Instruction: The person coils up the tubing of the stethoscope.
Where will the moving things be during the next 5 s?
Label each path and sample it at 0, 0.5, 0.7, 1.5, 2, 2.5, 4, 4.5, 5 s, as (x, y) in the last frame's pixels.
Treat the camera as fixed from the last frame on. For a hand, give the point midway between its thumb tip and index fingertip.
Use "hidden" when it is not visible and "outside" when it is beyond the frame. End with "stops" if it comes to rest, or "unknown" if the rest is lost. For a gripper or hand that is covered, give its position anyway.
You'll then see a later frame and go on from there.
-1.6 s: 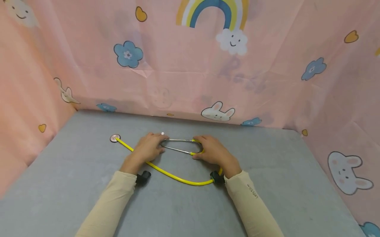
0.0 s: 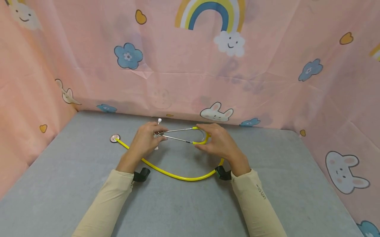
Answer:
yellow stethoscope: (192, 142) (185, 135) (183, 133) (188, 130) (189, 137) (195, 153) (203, 138) (191, 121) (174, 110)
left hand: (174, 135) (166, 128) (164, 127) (168, 127) (168, 130) (177, 139) (189, 137) (179, 125) (162, 115)
right hand: (201, 136) (212, 135) (217, 140) (242, 118) (238, 112) (230, 114) (190, 129) (182, 130) (181, 134)

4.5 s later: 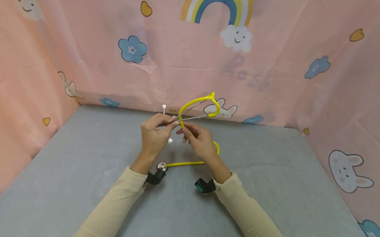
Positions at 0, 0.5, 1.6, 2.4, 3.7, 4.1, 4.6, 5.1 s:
yellow stethoscope: (196, 117) (179, 106) (190, 135) (192, 139) (191, 133) (187, 126) (181, 125) (188, 127)
left hand: (183, 121) (167, 111) (182, 129) (183, 133) (179, 128) (176, 123) (177, 124) (185, 125)
right hand: (186, 126) (185, 131) (200, 124) (206, 124) (190, 126) (179, 143) (176, 142) (187, 135)

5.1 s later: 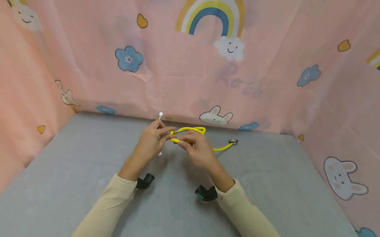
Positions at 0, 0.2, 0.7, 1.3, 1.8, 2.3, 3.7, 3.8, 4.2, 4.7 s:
yellow stethoscope: (183, 134) (186, 132) (185, 134) (189, 145) (191, 146) (192, 150) (194, 154) (194, 153) (193, 150) (186, 136)
left hand: (181, 132) (182, 132) (183, 137) (188, 146) (191, 151) (193, 151) (196, 153) (196, 152) (194, 148) (186, 136)
right hand: (182, 142) (185, 140) (187, 140) (195, 135) (195, 137) (200, 139) (200, 132) (201, 132) (202, 133) (189, 140)

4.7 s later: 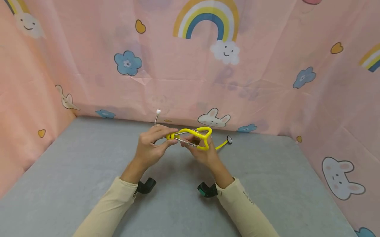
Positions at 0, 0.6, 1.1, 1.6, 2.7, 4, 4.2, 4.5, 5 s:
yellow stethoscope: (184, 137) (178, 128) (172, 122) (167, 120) (185, 142) (195, 156) (195, 154) (194, 153) (190, 150)
left hand: (184, 137) (176, 130) (171, 125) (165, 121) (184, 138) (194, 155) (194, 153) (196, 152) (192, 149)
right hand: (187, 142) (178, 147) (177, 145) (178, 148) (191, 140) (202, 136) (202, 133) (203, 132) (205, 131)

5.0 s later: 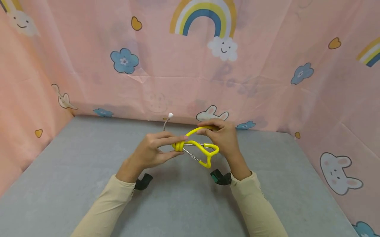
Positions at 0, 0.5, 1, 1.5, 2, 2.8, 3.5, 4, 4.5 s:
yellow stethoscope: (188, 147) (182, 135) (175, 127) (169, 118) (161, 112) (161, 113) (176, 128) (189, 147) (191, 156)
left hand: (190, 147) (183, 136) (177, 129) (169, 122) (162, 117) (162, 118) (176, 130) (185, 148) (188, 155)
right hand: (203, 129) (202, 127) (189, 136) (180, 143) (184, 140) (184, 146) (190, 142) (198, 136) (199, 137)

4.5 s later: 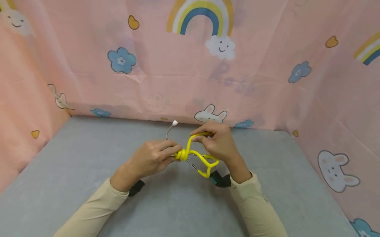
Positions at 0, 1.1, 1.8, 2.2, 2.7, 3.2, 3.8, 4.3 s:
yellow stethoscope: (190, 155) (194, 148) (194, 149) (190, 144) (181, 127) (173, 118) (167, 114) (164, 113)
left hand: (186, 154) (194, 147) (197, 149) (192, 145) (183, 130) (176, 121) (170, 117) (167, 115)
right hand: (197, 136) (204, 127) (202, 129) (204, 128) (204, 126) (191, 136) (180, 143) (182, 143)

